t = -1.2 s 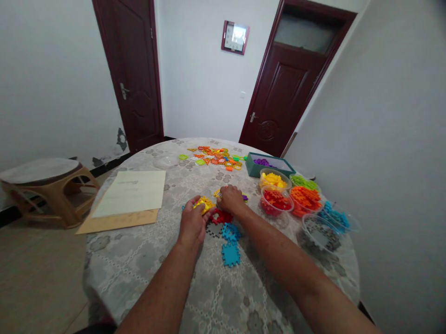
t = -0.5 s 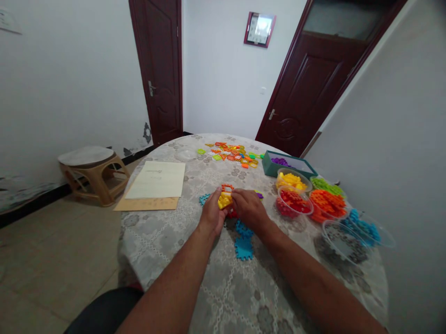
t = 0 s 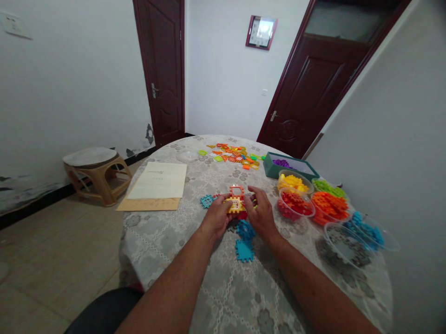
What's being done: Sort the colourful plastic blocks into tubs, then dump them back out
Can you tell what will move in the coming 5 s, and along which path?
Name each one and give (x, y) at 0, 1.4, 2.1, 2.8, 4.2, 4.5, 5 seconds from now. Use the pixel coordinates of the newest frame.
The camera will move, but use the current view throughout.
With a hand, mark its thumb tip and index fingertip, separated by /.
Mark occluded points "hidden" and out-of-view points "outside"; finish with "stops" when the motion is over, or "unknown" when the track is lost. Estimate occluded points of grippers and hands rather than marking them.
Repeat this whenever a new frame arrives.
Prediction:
yellow block bunch: (236, 204) (241, 201) (271, 181) hidden hidden hidden hidden
left hand: (236, 202)/(236, 195) (242, 201)/(241, 190) (236, 195)/(235, 190) (227, 193)/(226, 190) (236, 215)/(237, 207) (236, 215)/(240, 201) (237, 208)/(236, 202)
right hand: (246, 197)/(246, 188) (247, 205)/(246, 194) (271, 179)/(272, 172) unknown

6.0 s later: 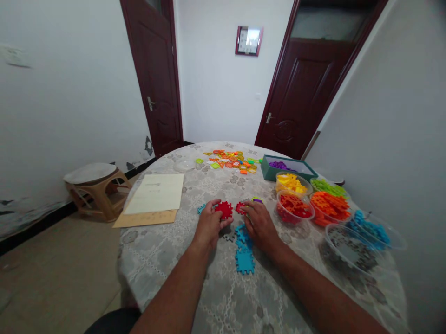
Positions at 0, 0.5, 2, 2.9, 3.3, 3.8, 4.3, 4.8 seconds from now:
red block bunch: (224, 211) (223, 213) (241, 214) (254, 211) (305, 200) hidden hidden hidden
lime green block bunch: (252, 209) (252, 209) (252, 209) (252, 209) (252, 209) (252, 209) (251, 214) (233, 212)
left hand: (227, 214)/(222, 201) (223, 213)/(219, 202) (242, 219)/(239, 200) (249, 221)/(245, 215) (228, 202)/(226, 202) (213, 198)/(211, 196) (217, 200)/(216, 198) (240, 213)/(240, 211)
right hand: (245, 219)/(239, 210) (241, 217)/(239, 216) (244, 217)/(239, 206) (257, 210)/(252, 202) (310, 198)/(305, 191) (302, 202)/(297, 193) (255, 223)/(251, 218) (241, 224)/(237, 217)

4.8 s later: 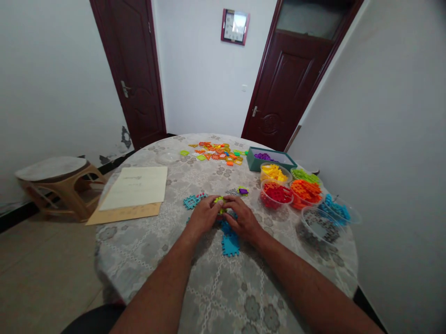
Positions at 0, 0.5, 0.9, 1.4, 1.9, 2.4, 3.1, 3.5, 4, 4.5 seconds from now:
lime green block bunch: (219, 202) (212, 199) (208, 198) (208, 198) (217, 200) (188, 189) (185, 193) (186, 192) (191, 193) (184, 191)
grey block bunch: (212, 220) (212, 220) (212, 220) (212, 220) (212, 220) (212, 220) (214, 211) (208, 215) (237, 203) (318, 219)
small purple block: (243, 191) (241, 193) (220, 210) stops
left hand: (225, 202)/(226, 200) (212, 197)/(212, 193) (211, 197)/(209, 192) (211, 198)/(209, 192) (221, 204)/(219, 195) (188, 191)/(182, 182) (189, 193)/(182, 186) (190, 192)/(183, 185) (192, 195)/(187, 185) (187, 192)/(180, 184)
right hand: (227, 213)/(223, 206) (243, 196)/(240, 190) (241, 195)/(238, 185) (244, 195)/(242, 185) (223, 200)/(221, 194) (218, 218)/(212, 210) (215, 220)/(211, 205) (204, 225)/(204, 210) (236, 211)/(231, 199) (313, 221)/(312, 209)

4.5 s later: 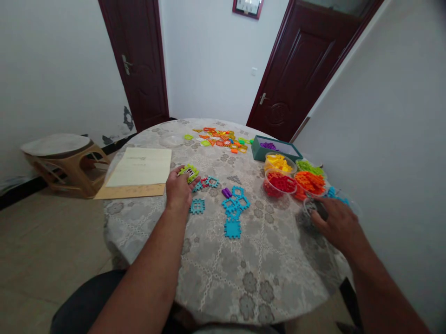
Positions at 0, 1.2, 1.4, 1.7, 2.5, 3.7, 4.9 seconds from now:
lime green block bunch: (188, 173) (200, 178) (199, 179) (201, 180) (201, 181) (202, 182) hidden
blue square block stack: (233, 228) (233, 228) (233, 225) (231, 221) (230, 222) (235, 213) (344, 194)
left hand: (190, 175)/(184, 166) (200, 177)/(197, 170) (200, 177)/(198, 170) (201, 176)/(199, 171) stops
right hand: (313, 210)/(314, 199) (239, 210)/(233, 198) (231, 212)/(228, 202) (233, 211)/(231, 201) (233, 234)/(226, 211) (235, 220)/(231, 203) (345, 196)/(346, 186)

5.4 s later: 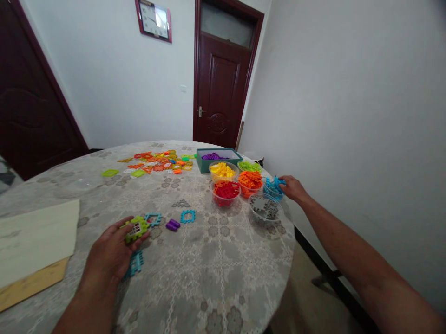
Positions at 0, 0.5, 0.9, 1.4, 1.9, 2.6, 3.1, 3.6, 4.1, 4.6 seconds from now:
lime green block bunch: (137, 228) (137, 229) (138, 229) (136, 231) (135, 228) (112, 229) (106, 233) (113, 230) (129, 226) (151, 221)
blue square frame block: (187, 216) (187, 216) (187, 216) (187, 220) (229, 192) hidden hidden hidden hidden hidden
small purple block: (173, 225) (173, 225) (173, 225) (173, 225) (173, 225) (173, 225) (174, 227) (187, 228) (203, 158) hidden
right hand: (282, 185)/(278, 180) (285, 185)/(284, 182) (276, 183)/(271, 178) (192, 225)/(188, 216) (231, 200)/(230, 192) (270, 181)/(272, 180) (176, 235)/(168, 226) (189, 232)/(179, 232) (202, 161)/(200, 156) (154, 222)/(151, 215)

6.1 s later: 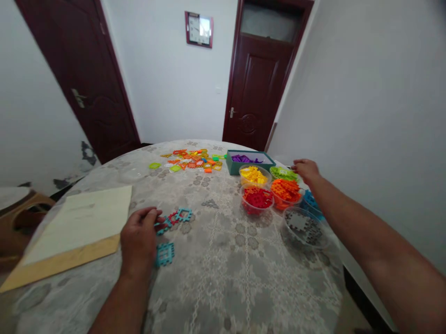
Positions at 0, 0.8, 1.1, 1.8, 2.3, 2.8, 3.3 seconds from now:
teal square frame block: (184, 215) (183, 217) (195, 213) (186, 226) (208, 232) (209, 230) (208, 226)
left hand: (159, 210)/(157, 209) (161, 224)/(159, 211) (169, 228)/(163, 214) (186, 235)/(190, 208) (169, 268)/(174, 244) (208, 242)/(210, 224) (211, 235)/(206, 213)
right hand: (294, 163)/(294, 161) (187, 224)/(183, 210) (197, 214)/(192, 211) (187, 223)/(187, 223) (209, 231)/(206, 222) (210, 225)/(206, 223) (211, 226)/(208, 219)

